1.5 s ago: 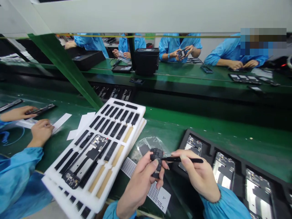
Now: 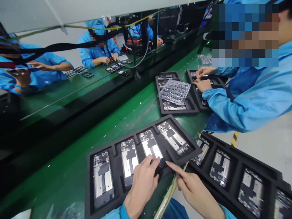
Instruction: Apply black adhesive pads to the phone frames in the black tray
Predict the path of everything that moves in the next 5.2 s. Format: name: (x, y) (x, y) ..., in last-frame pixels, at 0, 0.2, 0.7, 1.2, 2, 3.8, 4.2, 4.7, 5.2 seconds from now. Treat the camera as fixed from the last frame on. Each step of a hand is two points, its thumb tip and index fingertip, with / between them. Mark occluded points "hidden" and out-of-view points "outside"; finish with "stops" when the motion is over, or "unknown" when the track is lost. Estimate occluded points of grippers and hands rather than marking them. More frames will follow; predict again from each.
left hand: (151, 174)/(161, 161) (152, 172)/(161, 161) (150, 168)/(156, 164) (157, 162)/(155, 163) (144, 169)/(150, 148) outside outside outside outside
right hand: (178, 175)/(166, 163) (176, 180)/(162, 160) (177, 176)/(163, 160) (177, 175)/(165, 158) (172, 166)/(166, 164) outside outside outside outside

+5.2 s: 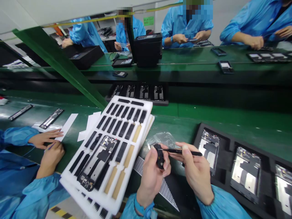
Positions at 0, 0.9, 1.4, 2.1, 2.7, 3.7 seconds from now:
black tweezers: (182, 151) (178, 127) (177, 127) (193, 148) (213, 165) outside
small black plastic phone part: (159, 156) hidden hidden (168, 154) (182, 171) outside
left hand: (155, 146)/(165, 148) (155, 148)/(163, 134) (158, 148)/(165, 134) (173, 155)/(176, 150) (182, 168)/(189, 162) outside
right hand: (184, 147)/(175, 144) (176, 122)/(173, 128) (175, 123)/(173, 128) (193, 142)/(185, 149) (213, 160)/(199, 164) unknown

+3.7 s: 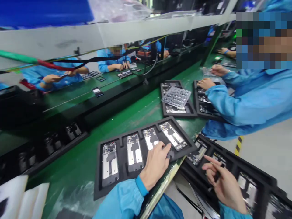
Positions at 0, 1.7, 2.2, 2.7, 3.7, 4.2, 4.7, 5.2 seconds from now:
black tweezers: (214, 181) (196, 165) hidden hidden hidden hidden hidden hidden
small black plastic phone part: (169, 155) (184, 144) (182, 147) (182, 147) (182, 147) (182, 147) hidden hidden
black foam tray of four phone frames: (144, 151) (144, 151) (143, 152) (142, 154) (128, 166) (96, 147) (93, 113) (91, 110)
black foam tray of four phone frames: (41, 151) (41, 151) (41, 151) (65, 140) (42, 117) (49, 116) (74, 114) (109, 133)
left hand: (166, 156)/(172, 146) (176, 142)/(186, 142) (164, 136)/(162, 133) (80, 148)/(75, 145) (46, 130)/(44, 123) (43, 129)/(46, 122) (71, 127)/(74, 119) (118, 142)/(122, 135)
right hand: (211, 161)/(206, 156) (193, 152)/(189, 154) unknown

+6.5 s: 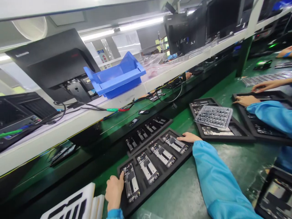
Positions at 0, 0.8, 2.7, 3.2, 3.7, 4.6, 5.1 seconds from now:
black foam tray of four phone frames: (155, 162) (154, 172) (147, 180) (147, 180) (152, 181) (161, 174) (162, 171)
left hand: (120, 174)/(117, 182) (111, 185)/(110, 194) outside unknown
right hand: (178, 138)/(179, 138) (176, 146)/(183, 148) (167, 154)/(179, 153) (167, 154)/(179, 153) (175, 150)/(177, 148) (173, 152)/(177, 156) (171, 149)/(177, 152)

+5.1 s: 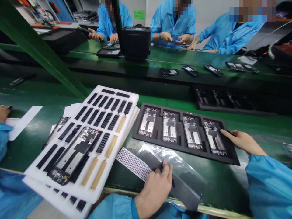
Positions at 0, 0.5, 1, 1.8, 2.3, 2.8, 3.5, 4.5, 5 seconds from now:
black tweezers: hidden (188, 146) (156, 142) (162, 149) (168, 163) (174, 171) (182, 156) (190, 162) (193, 171)
small black plastic phone part: hidden (136, 175) hidden hidden (143, 169) (147, 172) hidden (157, 160) (168, 170)
clear film sheet of black adhesive pads: (173, 176) (164, 169) stops
left hand: (164, 178)/(170, 165) (132, 177)/(135, 173) (131, 177)/(140, 159) (136, 153)/(143, 151) (138, 155)/(152, 159) (148, 162)/(155, 161) (148, 172)/(160, 157) (161, 163)/(163, 159) (174, 173)/(176, 171)
right hand: (222, 129)/(227, 136) (198, 132)/(184, 143) (149, 141)/(150, 145) (162, 145)/(157, 148) (168, 159)/(161, 159) (169, 168)/(163, 168) (182, 154)/(177, 155) (191, 158)/(183, 159) (192, 167)/(184, 170)

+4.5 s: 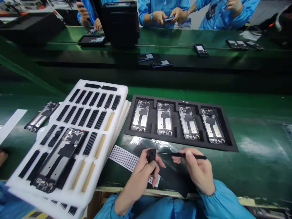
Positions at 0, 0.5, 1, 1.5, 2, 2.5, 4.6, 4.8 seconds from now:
black tweezers: (185, 155) (188, 167) (199, 172) (254, 122) (250, 119) (251, 119) (255, 122) (253, 120)
small black plastic phone part: (151, 156) (161, 168) (170, 170) (221, 134) (228, 135) (229, 137) (216, 139) (216, 139)
left hand: (155, 159)/(157, 154) (167, 170)/(170, 167) (172, 169)/(177, 168) (216, 137)/(222, 130) (224, 135)/(224, 136) (223, 134)/(227, 135) (200, 121)/(215, 108) (131, 146)/(138, 132)
right hand: (186, 151)/(178, 152) (186, 163)/(178, 166) (197, 167)/(189, 170) (263, 114)/(255, 120) (255, 116)/(251, 118) (255, 115)/(251, 118) (262, 117)/(259, 122) (262, 116)/(260, 122)

